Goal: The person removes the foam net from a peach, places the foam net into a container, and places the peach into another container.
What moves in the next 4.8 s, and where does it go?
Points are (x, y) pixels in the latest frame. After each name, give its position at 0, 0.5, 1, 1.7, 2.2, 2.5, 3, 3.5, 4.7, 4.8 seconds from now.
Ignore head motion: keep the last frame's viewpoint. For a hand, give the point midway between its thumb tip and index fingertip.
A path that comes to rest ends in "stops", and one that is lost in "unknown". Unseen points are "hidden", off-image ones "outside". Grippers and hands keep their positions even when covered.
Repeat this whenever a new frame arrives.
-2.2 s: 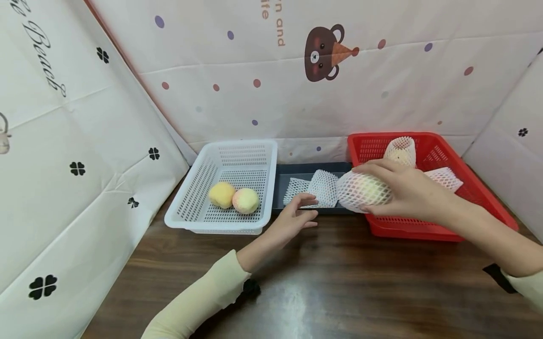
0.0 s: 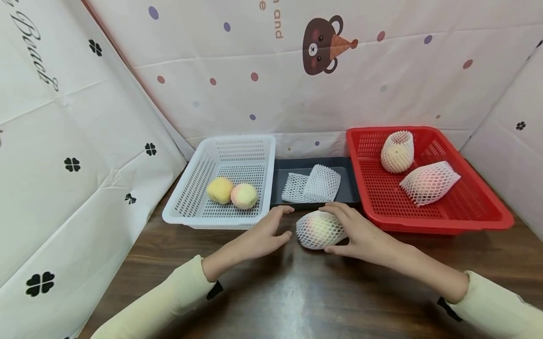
pink and yellow peach: (321, 229) (322, 229) (320, 229) (320, 226) (324, 210) (324, 208) (322, 207) (320, 208) (305, 205) (301, 204)
white foam net: (320, 230) (322, 230) (318, 231) (316, 228) (318, 211) (318, 209) (317, 208) stops
left hand: (294, 222) (293, 226) (295, 227) (296, 225) (296, 213) (298, 206) (301, 206) (308, 210) (300, 207) (298, 207)
right hand: (326, 231) (331, 231) (322, 232) (320, 228) (322, 213) (322, 211) (319, 210) (317, 213) (321, 207) (325, 206)

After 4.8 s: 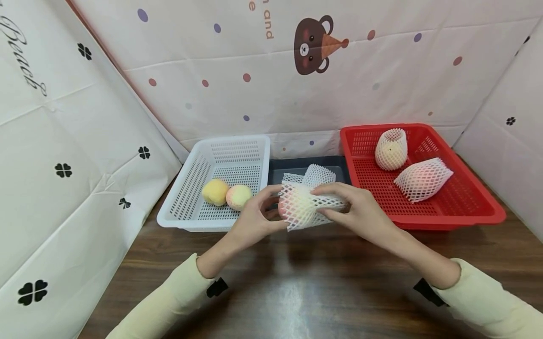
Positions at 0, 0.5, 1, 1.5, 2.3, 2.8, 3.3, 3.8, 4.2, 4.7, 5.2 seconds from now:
pink and yellow peach: (295, 204) (275, 199) (251, 193) (234, 193) (211, 189) (209, 186) (208, 185) (212, 183) (213, 181) (214, 177) (215, 173)
white foam net: (309, 205) (316, 198) (323, 184) (321, 178) (306, 172) (295, 169) (286, 160) (281, 180) stops
left hand: (292, 207) (274, 199) (251, 193) (233, 191) (212, 188) (210, 185) (207, 183) (212, 181) (213, 180) (215, 175) (216, 171)
right hand: (319, 206) (329, 195) (337, 182) (336, 176) (321, 169) (308, 163) (294, 156) (286, 185) (283, 190) (283, 184) (286, 183)

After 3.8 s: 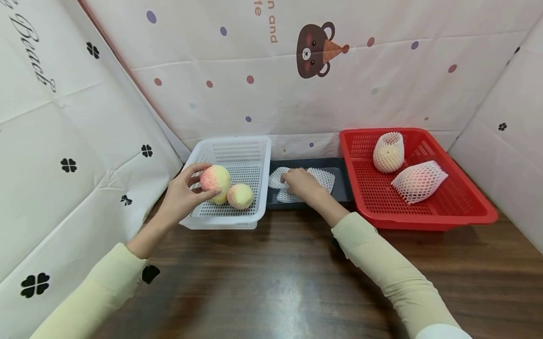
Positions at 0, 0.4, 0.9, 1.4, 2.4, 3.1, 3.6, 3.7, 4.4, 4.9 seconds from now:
pink and yellow peach: (216, 181) (217, 179) (218, 175) (219, 170) (226, 167) (235, 158) (239, 156) (238, 158) (238, 173) (236, 175)
left hand: (216, 179) (217, 178) (218, 173) (220, 169) (226, 164) (236, 154) (241, 153) (241, 154) (242, 173) (247, 165)
right hand: (286, 185) (283, 190) (284, 183) (287, 182) (292, 184) (298, 184) (300, 184) (300, 184) (304, 183) (311, 182)

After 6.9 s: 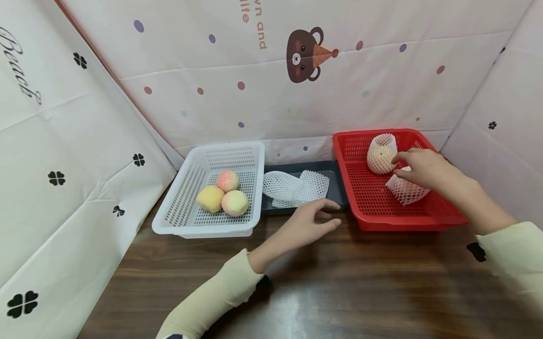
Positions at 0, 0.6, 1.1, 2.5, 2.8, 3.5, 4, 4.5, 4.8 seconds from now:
yellow peach: (382, 157) (382, 157) (382, 157) (378, 165) (379, 165) (382, 156) (379, 149) (372, 158) (364, 170)
white foam net: (382, 153) (382, 153) (382, 153) (378, 166) (379, 165) (383, 157) (380, 150) (371, 161) (360, 173)
left hand: (344, 216) (357, 195) (360, 195) (358, 197) (359, 196) (360, 197) (359, 197) (345, 195) (326, 199)
right hand: (399, 170) (414, 157) (406, 150) (374, 170) (377, 170) (378, 159) (375, 153) (367, 162) (358, 175)

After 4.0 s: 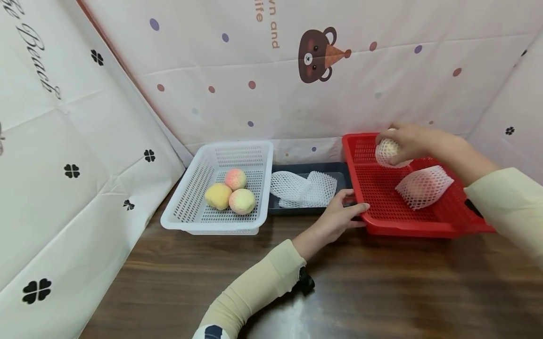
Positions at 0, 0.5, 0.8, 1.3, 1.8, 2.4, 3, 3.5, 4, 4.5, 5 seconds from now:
yellow peach: (391, 151) (384, 160) (375, 171) (362, 189) (337, 209) (313, 234) (326, 233) (332, 232) (330, 226) stops
white foam net: (392, 153) (382, 163) (371, 174) (356, 190) (332, 210) (309, 233) (322, 233) (328, 231) (328, 226) stops
left hand: (369, 199) (355, 196) (335, 201) (309, 209) (299, 215) (292, 234) (290, 234) (287, 236) (286, 240) stops
right hand: (387, 155) (378, 164) (369, 177) (353, 194) (329, 213) (306, 240) (319, 241) (335, 251) (354, 261) (350, 255) (338, 233)

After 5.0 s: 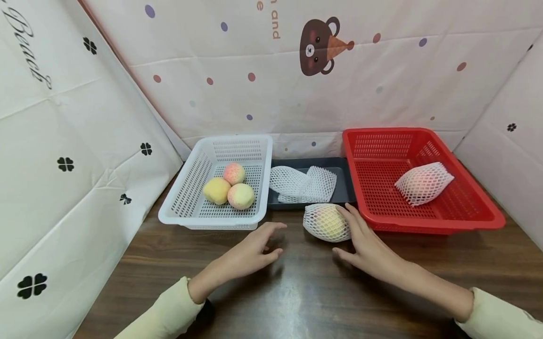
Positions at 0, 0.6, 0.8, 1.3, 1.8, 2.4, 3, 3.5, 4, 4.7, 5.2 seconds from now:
yellow peach: (329, 222) (316, 223) (315, 223) (321, 215) (325, 215) (322, 217) (315, 220) (308, 219) (304, 220) (287, 215) (277, 213)
white foam net: (327, 222) (313, 222) (312, 222) (318, 214) (322, 214) (318, 216) (314, 221) (312, 218) (309, 217) (313, 210) (329, 195)
left hand: (286, 240) (288, 240) (289, 240) (290, 235) (290, 228) (290, 225) (301, 226) (302, 224) (298, 224) (286, 222) (276, 220)
right hand: (338, 230) (316, 227) (315, 228) (319, 220) (324, 219) (320, 223) (312, 224) (310, 222) (316, 222) (333, 212) (347, 192)

